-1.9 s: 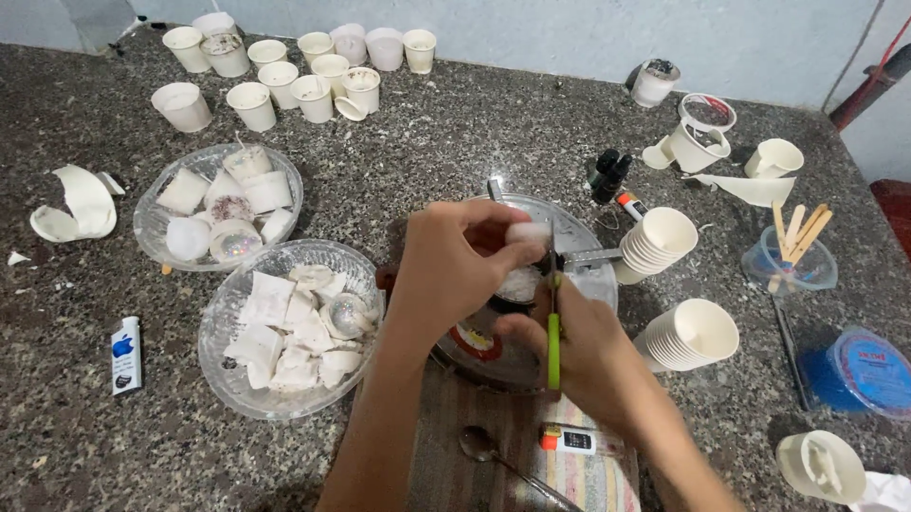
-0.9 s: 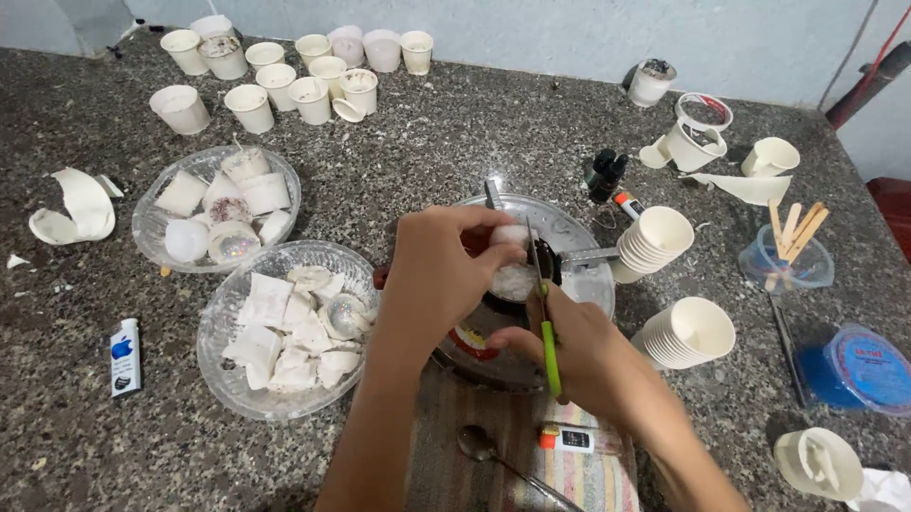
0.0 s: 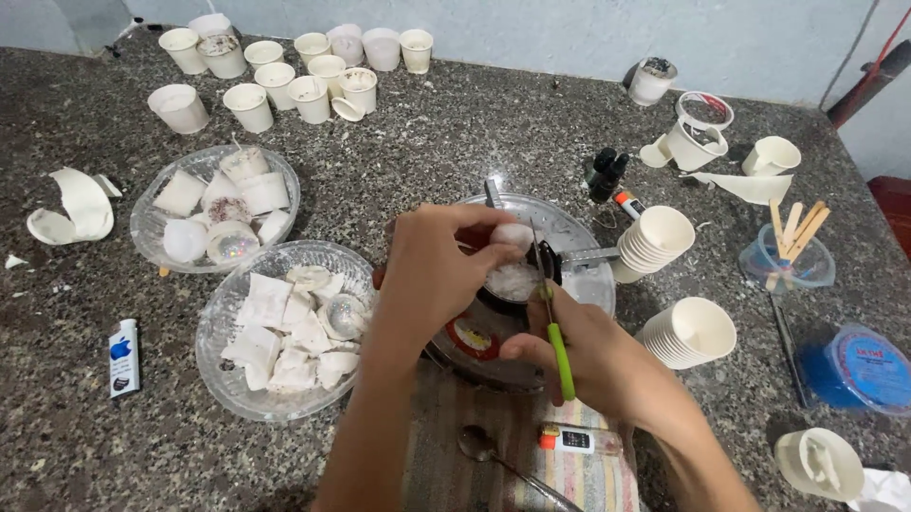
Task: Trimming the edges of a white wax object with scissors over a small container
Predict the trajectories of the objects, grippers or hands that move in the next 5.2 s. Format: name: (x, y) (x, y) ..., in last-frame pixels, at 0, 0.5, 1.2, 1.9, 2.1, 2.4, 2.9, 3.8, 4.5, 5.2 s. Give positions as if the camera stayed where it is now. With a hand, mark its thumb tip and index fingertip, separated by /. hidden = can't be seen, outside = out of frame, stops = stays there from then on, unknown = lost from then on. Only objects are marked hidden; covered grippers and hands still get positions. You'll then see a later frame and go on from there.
left hand: (521, 247)/(520, 224) (521, 250)/(518, 219) (519, 255)/(518, 228) (526, 246)/(522, 228) (517, 236)/(514, 217) (516, 234)/(515, 216) (518, 240)/(518, 218) (523, 240)/(523, 214) (515, 232)/(516, 207) (527, 229)/(520, 213)

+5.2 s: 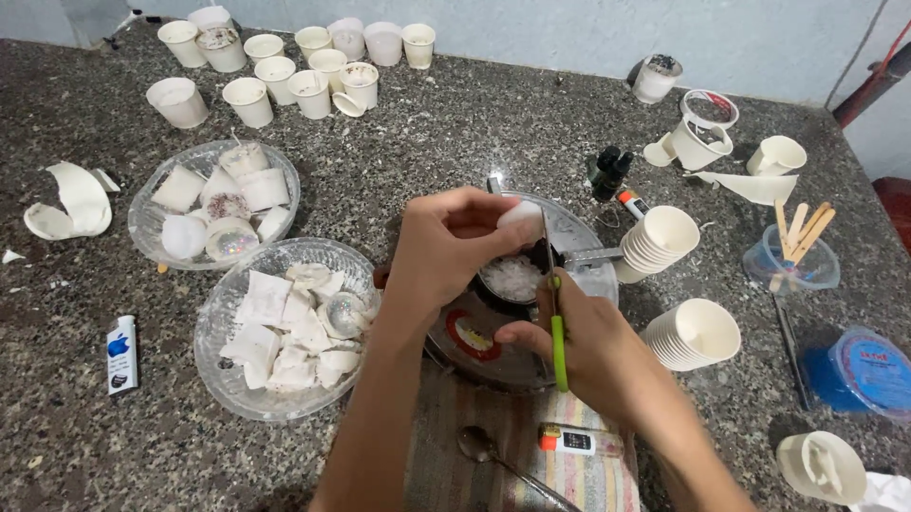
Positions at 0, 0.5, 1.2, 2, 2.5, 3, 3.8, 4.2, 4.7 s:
left hand: (531, 226)/(524, 210) (526, 226)/(516, 215) (540, 246)/(524, 225) (524, 232)/(509, 221) (531, 239)/(517, 226) (526, 232)/(518, 221) (519, 233)/(512, 217) (524, 228)/(528, 210) (511, 227)/(518, 204)
right hand: (499, 332)/(551, 323) (498, 334)/(541, 327) (493, 343)/(544, 306) (495, 334)/(539, 329) (492, 333)/(541, 324) (492, 348)/(538, 338) (503, 329)/(548, 329) (501, 337)/(549, 332) (493, 334)/(541, 332)

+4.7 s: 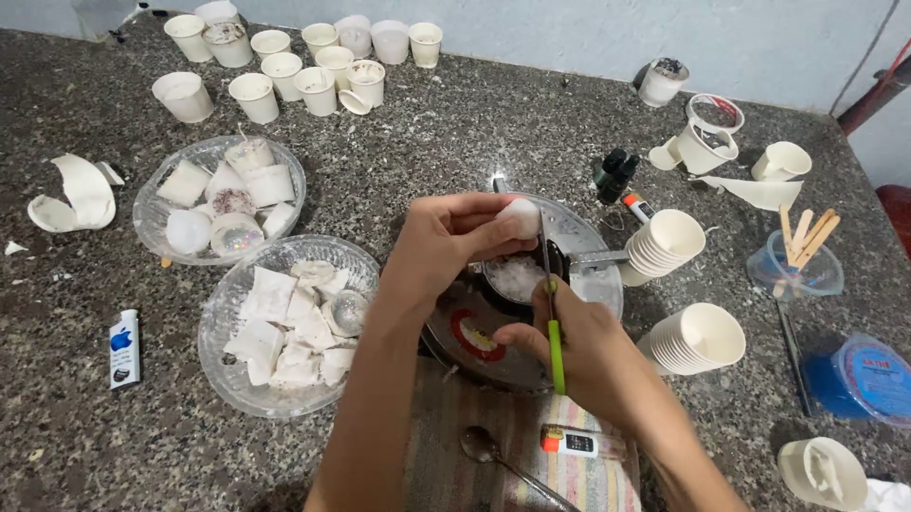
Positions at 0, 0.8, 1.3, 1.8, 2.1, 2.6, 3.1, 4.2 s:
white wax piece: (520, 219) (528, 231) (523, 230) (517, 227) (525, 235) (533, 239) (524, 241) (542, 228)
green-handled scissors: (551, 306) (559, 304) (555, 308) (554, 307) (556, 308) (567, 307) (560, 310) (584, 303)
left hand: (519, 227)/(526, 204) (523, 234)/(532, 215) (523, 235)/(525, 221) (516, 230)/(517, 210) (529, 240)/(531, 222) (534, 248)/(537, 222) (534, 246)/(533, 224) (532, 226)/(538, 213)
right hand: (498, 333)/(546, 332) (512, 327)/(555, 324) (503, 336)/(551, 332) (508, 324)/(547, 331) (503, 341)/(551, 332) (520, 337)/(563, 331) (509, 347)/(561, 332) (534, 334)/(566, 328)

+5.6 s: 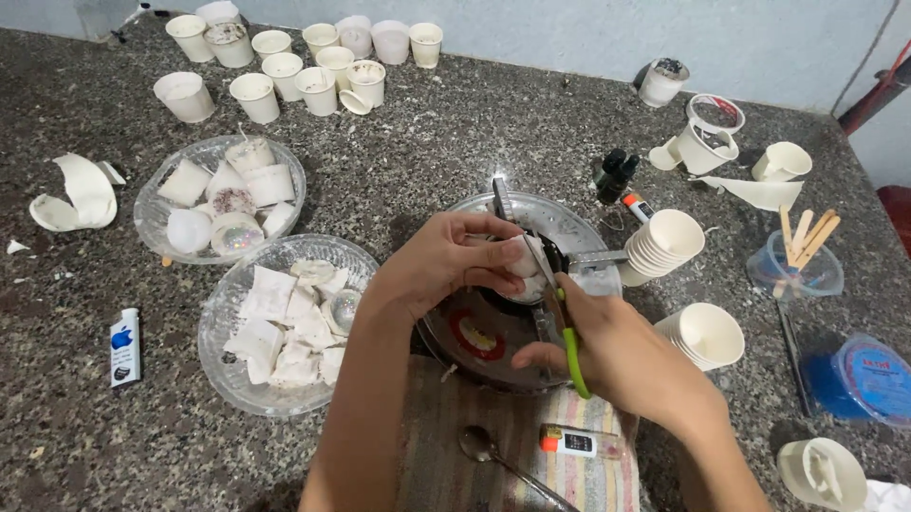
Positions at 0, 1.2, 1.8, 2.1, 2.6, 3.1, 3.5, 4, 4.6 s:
left hand: (519, 251)/(524, 243) (525, 244)/(527, 241) (526, 240)/(528, 239) (527, 239)/(527, 235) (518, 234)/(518, 235) stops
right hand: (514, 362)/(561, 327) (522, 359)/(573, 332) (524, 366)/(561, 332) (527, 358)/(578, 337) (515, 363)/(570, 336) stops

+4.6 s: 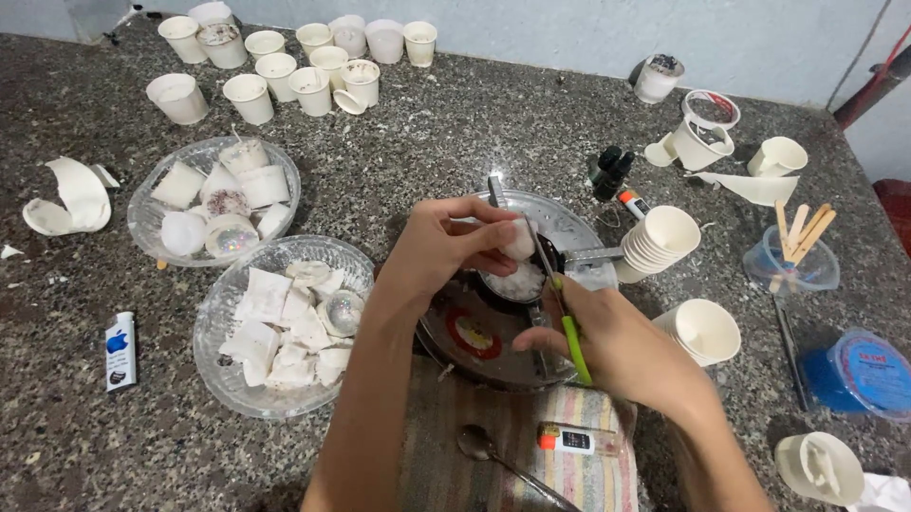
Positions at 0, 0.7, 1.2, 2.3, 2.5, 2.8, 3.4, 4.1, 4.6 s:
green-handled scissors: (562, 304) (558, 305) (558, 308) (559, 305) (563, 298) (559, 305) (579, 285) (576, 304) (575, 303)
left hand: (512, 232)/(513, 228) (508, 222)/(511, 215) (515, 228)/(518, 221) (519, 231)/(519, 226) (519, 230)/(523, 222) (521, 230)/(521, 225) (517, 234)/(520, 205) (529, 230)/(529, 214) (533, 237)/(538, 218)
right hand: (519, 348)/(565, 333) (514, 347)/(563, 336) (514, 354)/(559, 334) (514, 346)/(560, 333) (518, 336)/(565, 332) (513, 346)/(560, 332) (543, 336)/(563, 306) (528, 356)/(560, 313) (523, 367)/(572, 316)

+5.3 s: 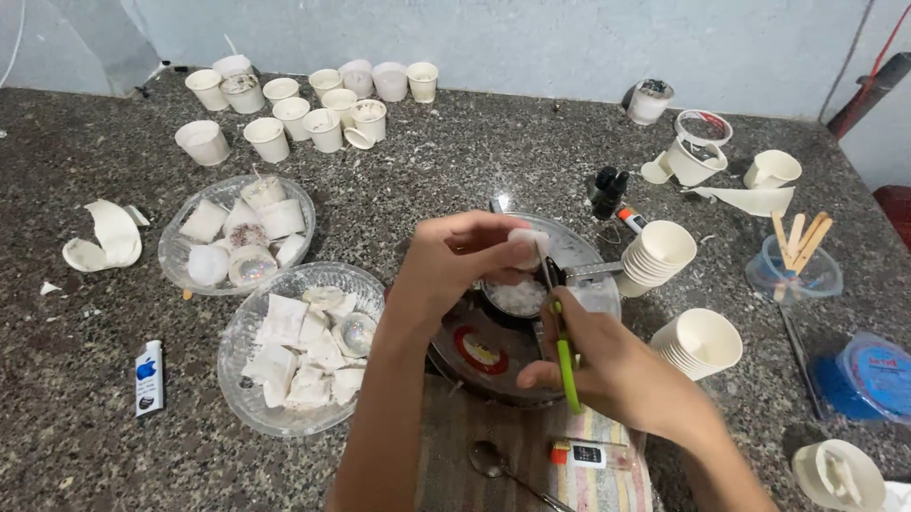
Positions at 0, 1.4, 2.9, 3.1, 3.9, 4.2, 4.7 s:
left hand: (531, 249)/(532, 231) (520, 244)/(515, 245) (519, 243)/(525, 227) (525, 241)/(522, 224) (520, 259)/(525, 241) (512, 252)/(517, 241) (509, 248)/(515, 232)
right hand: (514, 376)/(560, 352) (505, 335)/(541, 344) (507, 335)/(541, 335) (503, 331)/(532, 344) (520, 350)/(558, 355) (516, 345)/(551, 349) (520, 341)/(550, 345)

